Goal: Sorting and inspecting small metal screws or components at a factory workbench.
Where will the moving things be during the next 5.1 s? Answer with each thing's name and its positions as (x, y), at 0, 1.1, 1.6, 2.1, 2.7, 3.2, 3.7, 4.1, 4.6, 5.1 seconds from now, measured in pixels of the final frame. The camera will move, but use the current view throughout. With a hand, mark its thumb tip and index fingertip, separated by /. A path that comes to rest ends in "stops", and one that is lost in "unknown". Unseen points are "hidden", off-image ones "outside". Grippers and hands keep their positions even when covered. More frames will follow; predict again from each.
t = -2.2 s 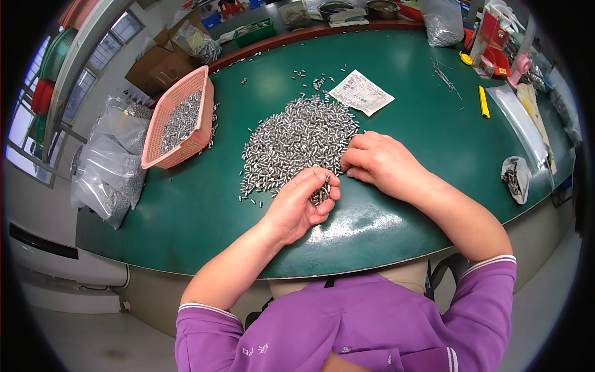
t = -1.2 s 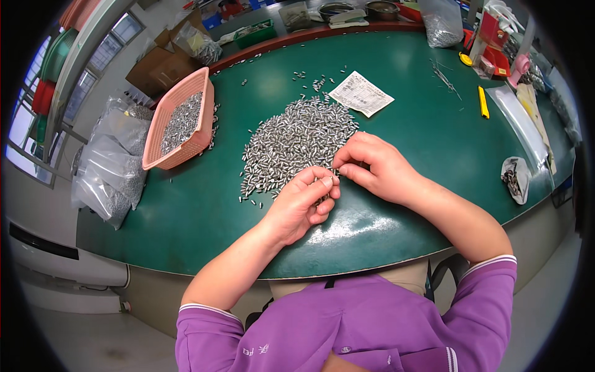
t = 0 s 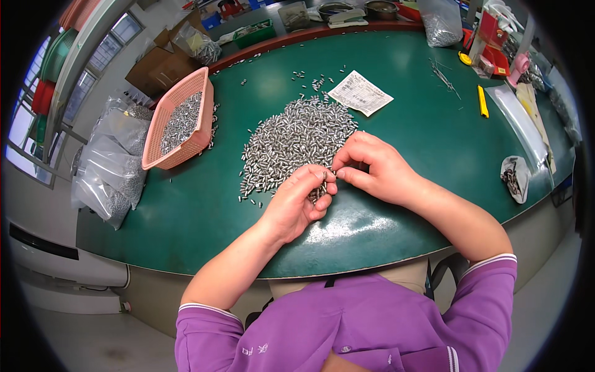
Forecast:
right hand: (342, 174)/(341, 166) (347, 162)/(341, 153) (353, 168)/(352, 162) (338, 171)/(334, 166) (352, 163)/(352, 158) (348, 171)/(349, 164) (336, 175)/(333, 170) (349, 166)/(345, 159) (350, 171)/(348, 164) (339, 179)/(338, 171)

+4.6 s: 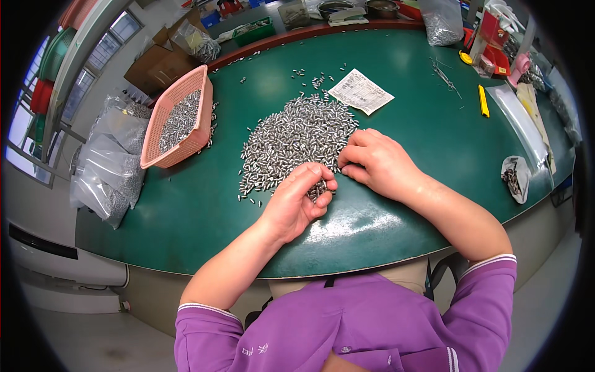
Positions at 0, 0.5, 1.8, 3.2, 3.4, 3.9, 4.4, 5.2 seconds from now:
left hand: (317, 169)/(327, 173) (327, 173)/(334, 177) (323, 174)/(331, 177) (322, 174)/(329, 176) (324, 175)/(330, 177) (329, 176)/(333, 180) (322, 173)/(336, 177) (328, 175)/(333, 179)
right hand: (351, 170)/(349, 163) (340, 179)/(339, 170) (356, 152)/(352, 145) (352, 174)/(354, 167) (353, 176)/(353, 168) (341, 180)/(340, 171) (360, 154)/(357, 147) (347, 166)/(344, 158)

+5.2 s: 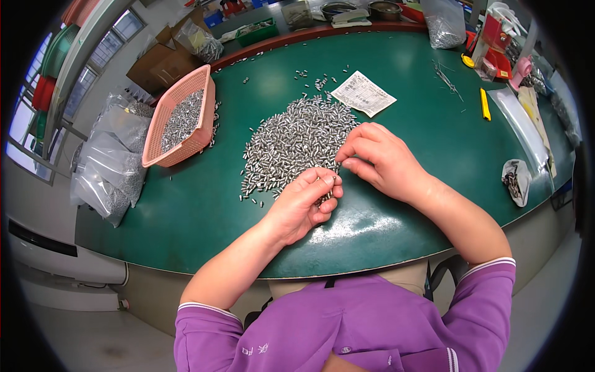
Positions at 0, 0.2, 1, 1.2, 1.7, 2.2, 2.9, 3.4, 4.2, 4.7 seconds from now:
handful of small metal parts: (324, 197) (322, 195) (302, 181) (266, 157) hidden hidden hidden hidden hidden hidden
left hand: (330, 176)/(334, 180) (327, 175)/(335, 179) (301, 161)/(310, 162) (258, 138)/(266, 135) (143, 87)/(164, 95) (210, 101)/(233, 90) (312, 166)/(302, 134) (330, 195)/(321, 140) (333, 201)/(331, 147) (333, 204)/(333, 149)
right hand: (349, 167)/(346, 160) (353, 157)/(349, 151) (352, 166)/(343, 159) (349, 169)/(342, 162) (348, 170)/(343, 167) (362, 145)/(352, 132) (361, 150)/(347, 134) (351, 164)/(340, 157) (373, 104)/(371, 86) (370, 106)/(379, 76)

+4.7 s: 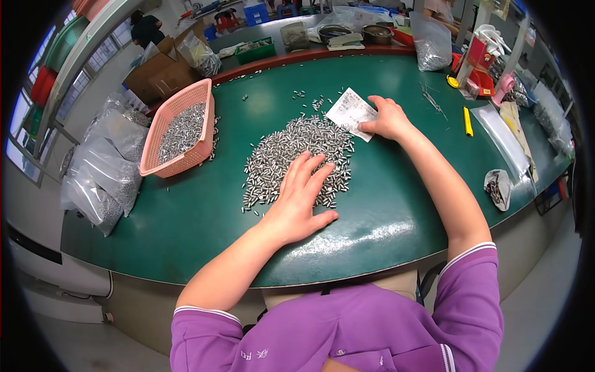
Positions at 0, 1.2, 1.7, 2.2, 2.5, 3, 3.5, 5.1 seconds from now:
white printed paper slip: (354, 114) (333, 140) (383, 135) (388, 134) stops
left hand: (331, 216)/(332, 165) (329, 211)/(331, 166) (328, 208)/(331, 166) (326, 192)/(329, 177) (330, 197)/(335, 197) (332, 198)/(337, 197) (333, 194)/(334, 197) (332, 194)/(337, 191)
right hand: (363, 126)/(371, 98) (357, 132)/(343, 114) (398, 136)/(395, 114) (363, 164)/(364, 158) (363, 165)/(364, 157) (357, 172)/(357, 166) (345, 191)/(342, 184) (348, 182)/(348, 176)

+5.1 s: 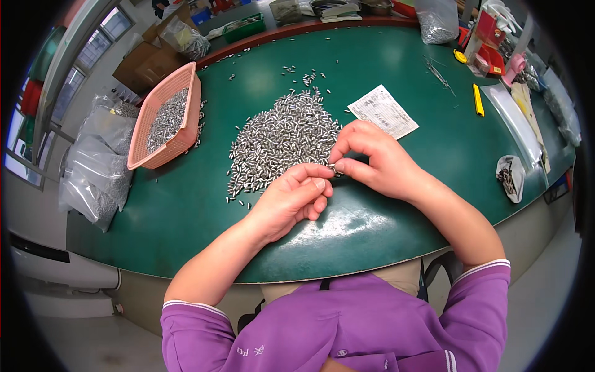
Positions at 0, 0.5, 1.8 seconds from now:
right hand: (341, 166)/(340, 159) (349, 158)/(348, 148) (355, 166)/(355, 158)

